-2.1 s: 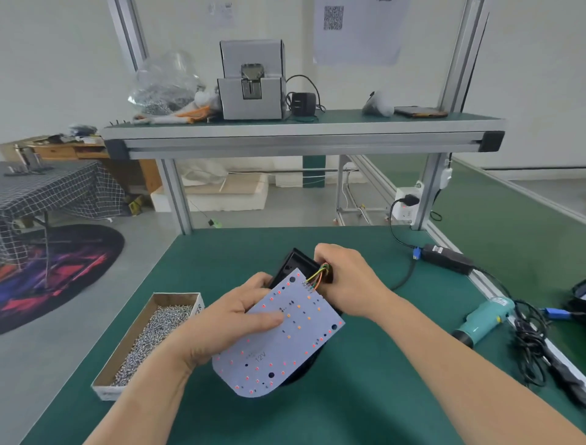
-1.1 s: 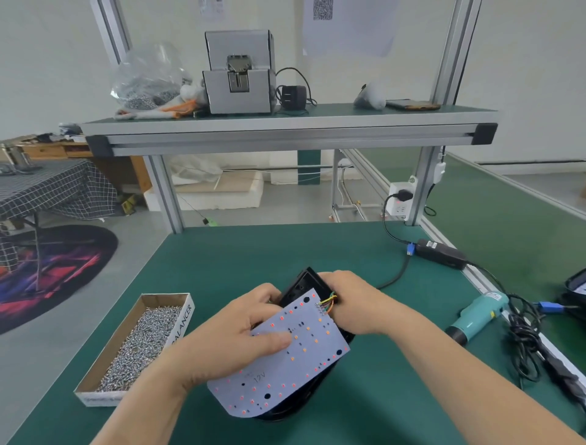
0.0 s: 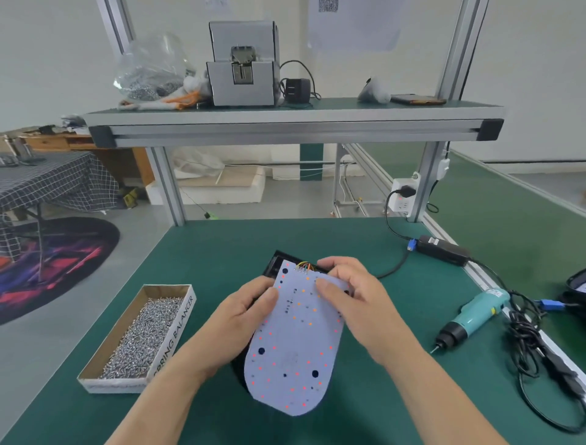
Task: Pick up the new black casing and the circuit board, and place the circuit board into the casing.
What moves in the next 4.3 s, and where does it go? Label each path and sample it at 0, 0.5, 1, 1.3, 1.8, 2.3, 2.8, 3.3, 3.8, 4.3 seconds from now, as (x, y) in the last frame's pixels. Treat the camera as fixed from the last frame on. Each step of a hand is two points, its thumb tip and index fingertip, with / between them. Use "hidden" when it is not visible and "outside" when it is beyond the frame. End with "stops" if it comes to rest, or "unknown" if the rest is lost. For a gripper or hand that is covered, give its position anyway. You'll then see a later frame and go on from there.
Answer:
white LED circuit board: (295, 338) (292, 336) (288, 354) (296, 333) (304, 332) (306, 339) (305, 340) (304, 326) hidden hidden
black plastic casing: (286, 323) (292, 334) (293, 353) (299, 331) (306, 331) (308, 339) (305, 341) (298, 320) (278, 326) (282, 314)
black cable with blue connector: (385, 275) (385, 275) (359, 281) (367, 278) (374, 274) (374, 274) (374, 274) (365, 279) (355, 287) (372, 257)
left hand: (282, 291)/(289, 294) (279, 295)/(283, 297) (272, 310)/(279, 315) (278, 302)/(282, 299) (287, 306)/(286, 298) (301, 301)/(299, 297) (301, 298)/(290, 279) (288, 293)/(291, 278) (258, 291)/(270, 280) (256, 304)/(269, 282)
right hand: (317, 283)/(326, 297) (313, 284)/(321, 284) (320, 334)/(298, 305) (313, 324)/(306, 330) (332, 282)/(330, 293) (337, 289)/(334, 301) (327, 288)/(325, 287) (317, 305)/(310, 304) (312, 330)/(290, 299) (322, 277)/(329, 299)

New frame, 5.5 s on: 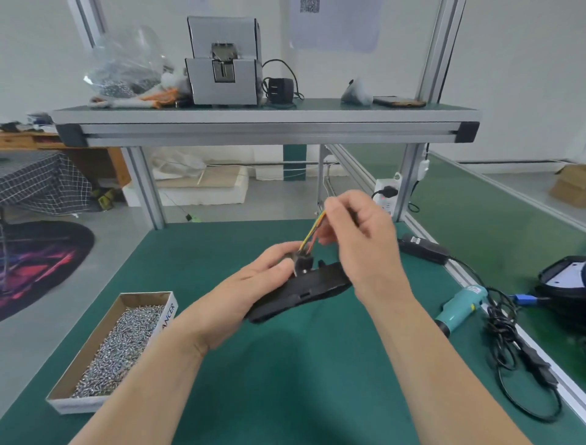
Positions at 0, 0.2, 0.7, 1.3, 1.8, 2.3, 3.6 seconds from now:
white LED circuit board: hidden (298, 277) (300, 309) (299, 322) (294, 335) (290, 335) (281, 345)
black plastic casing: (300, 291) (307, 273) (300, 298) (303, 311) (299, 324) (294, 331) (284, 345)
black cable with blue connector: (353, 218) (361, 243) (376, 327) (311, 256) (315, 257) (317, 261) (352, 349)
left hand: (294, 261)/(312, 250) (299, 287)/(291, 234) (286, 290)/(287, 268) (288, 299)/(289, 279) (288, 309)/(291, 288) (287, 305)/(285, 284) (283, 292)/(290, 274)
right hand: (326, 201)/(324, 222) (356, 190)/(354, 207) (330, 258)/(316, 259) (326, 272)/(317, 272) (319, 283)/(307, 279) (325, 287)/(306, 276) (314, 288)/(301, 279)

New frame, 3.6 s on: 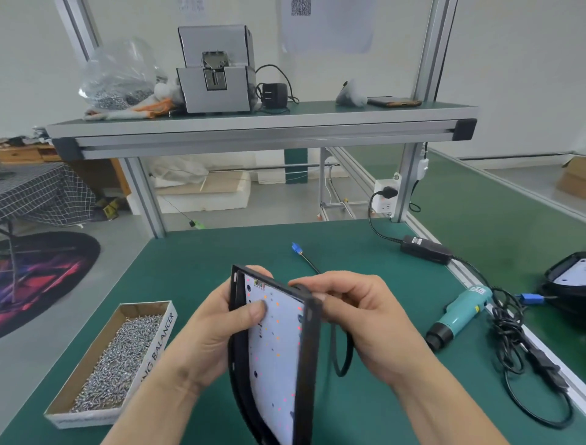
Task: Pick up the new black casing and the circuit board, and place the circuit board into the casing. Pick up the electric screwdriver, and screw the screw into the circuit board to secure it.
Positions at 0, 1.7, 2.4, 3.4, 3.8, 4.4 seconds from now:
white LED circuit board: (274, 356) (289, 321) (315, 318) (304, 344) stops
black plastic casing: (277, 356) (295, 317) (316, 320) (306, 343) stops
black cable with blue connector: (348, 358) (357, 326) (257, 251) (328, 248) stops
left hand: (275, 301)/(283, 282) (306, 282)/(303, 267) (306, 280)/(294, 257) (156, 305)/(165, 302) (131, 347)/(139, 347) (128, 331)/(137, 333)
right hand: (308, 296)/(292, 288) (313, 278)/(322, 231) (325, 270)/(325, 266) (311, 312)/(309, 300) (314, 313)/(311, 304) (313, 312)/(312, 304)

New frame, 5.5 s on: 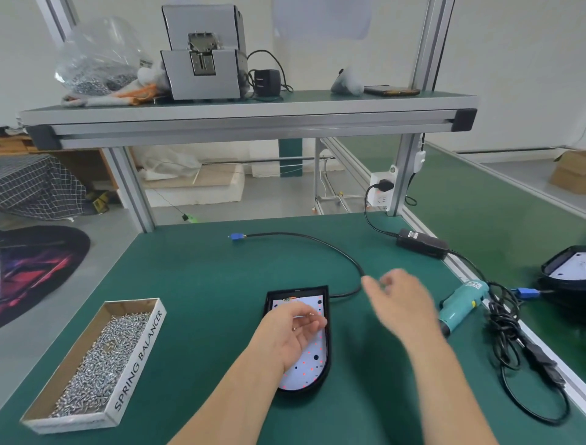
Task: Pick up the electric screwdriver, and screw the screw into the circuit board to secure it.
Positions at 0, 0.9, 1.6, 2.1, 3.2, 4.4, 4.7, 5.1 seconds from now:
teal electric screwdriver: (459, 307) (399, 271) (378, 249) (377, 250) (369, 246) (358, 241) stops
right hand: (366, 277)/(383, 282) (397, 242)/(384, 236) (354, 228)/(365, 240) (354, 230)/(363, 243) (359, 234)/(355, 229) (338, 235)/(346, 248) stops

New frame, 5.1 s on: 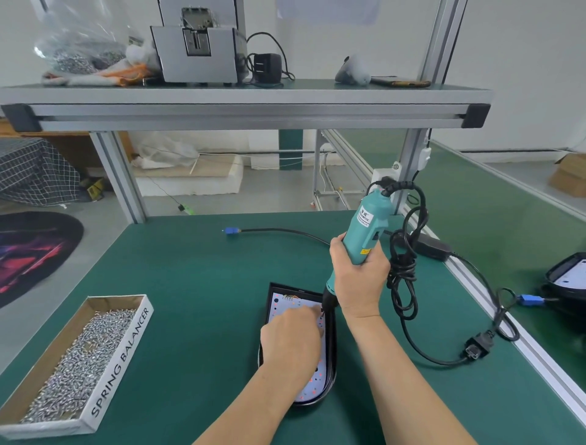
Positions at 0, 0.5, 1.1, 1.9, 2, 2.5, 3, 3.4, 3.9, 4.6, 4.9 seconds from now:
teal electric screwdriver: (359, 245) (354, 246) (409, 264) (409, 301) (408, 301) (402, 303) (413, 300) (412, 295) (359, 294) (350, 295) (336, 289)
left hand: (309, 321)/(318, 308) (306, 320)/(315, 311) (282, 326)/(292, 305) (280, 343)/(289, 340) (279, 345)/(287, 340) (281, 357)/(291, 347) (287, 338)/(290, 331) (279, 332)/(279, 318) (289, 345)/(268, 354) (291, 348)/(280, 345) (293, 345)/(278, 342)
right hand: (336, 236)/(346, 250) (330, 247)/(344, 261) (391, 240)/(386, 255) (391, 267)/(381, 287) (387, 267)/(375, 288) (382, 274)/(373, 294) (404, 267)/(398, 278) (400, 264)/(398, 279) (331, 276)/(330, 297) (318, 284)/(324, 304) (304, 284)/(325, 312)

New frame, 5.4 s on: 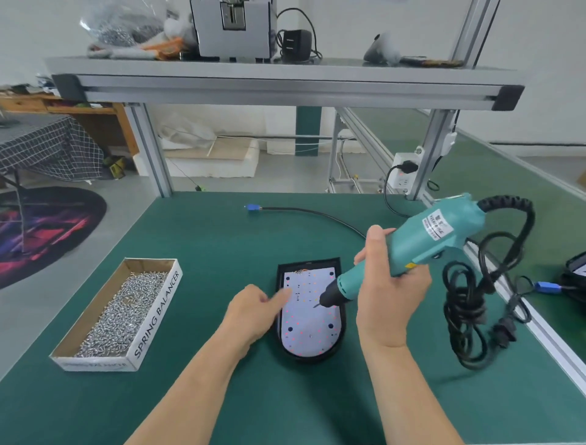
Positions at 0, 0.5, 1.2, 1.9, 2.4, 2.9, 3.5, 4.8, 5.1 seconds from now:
white LED circuit board: (310, 311) (310, 311) (310, 311) (310, 311) (310, 311) (310, 311) (310, 311) (319, 302) (311, 285)
black plastic casing: (310, 310) (310, 310) (310, 310) (310, 310) (310, 310) (310, 310) (310, 310) (320, 300) (311, 284)
black cable with blue connector: hidden hidden hidden hidden hidden hidden hidden (334, 216) (326, 231)
teal electric screwdriver: (406, 248) (423, 247) (419, 245) (420, 230) (352, 204) (333, 208) (321, 210) (425, 266) (425, 266)
small silver screws: hidden (286, 291) (300, 292) hidden hidden hidden hidden hidden hidden
left hand: (287, 295)/(265, 310) (282, 283)/(284, 292) (294, 298)/(301, 293) (289, 283)/(288, 273) (308, 302)/(293, 306) (310, 302)/(301, 302) (308, 302)/(302, 303) (307, 298)/(303, 301) (295, 286)/(299, 294)
right hand: (376, 227)/(371, 244) (404, 216)/(387, 231) (397, 215)/(384, 239) (402, 201)/(392, 214) (330, 188)/(331, 206) (312, 196)/(324, 221) (298, 200)/(314, 223) (364, 238)/(365, 216) (363, 252)/(358, 246)

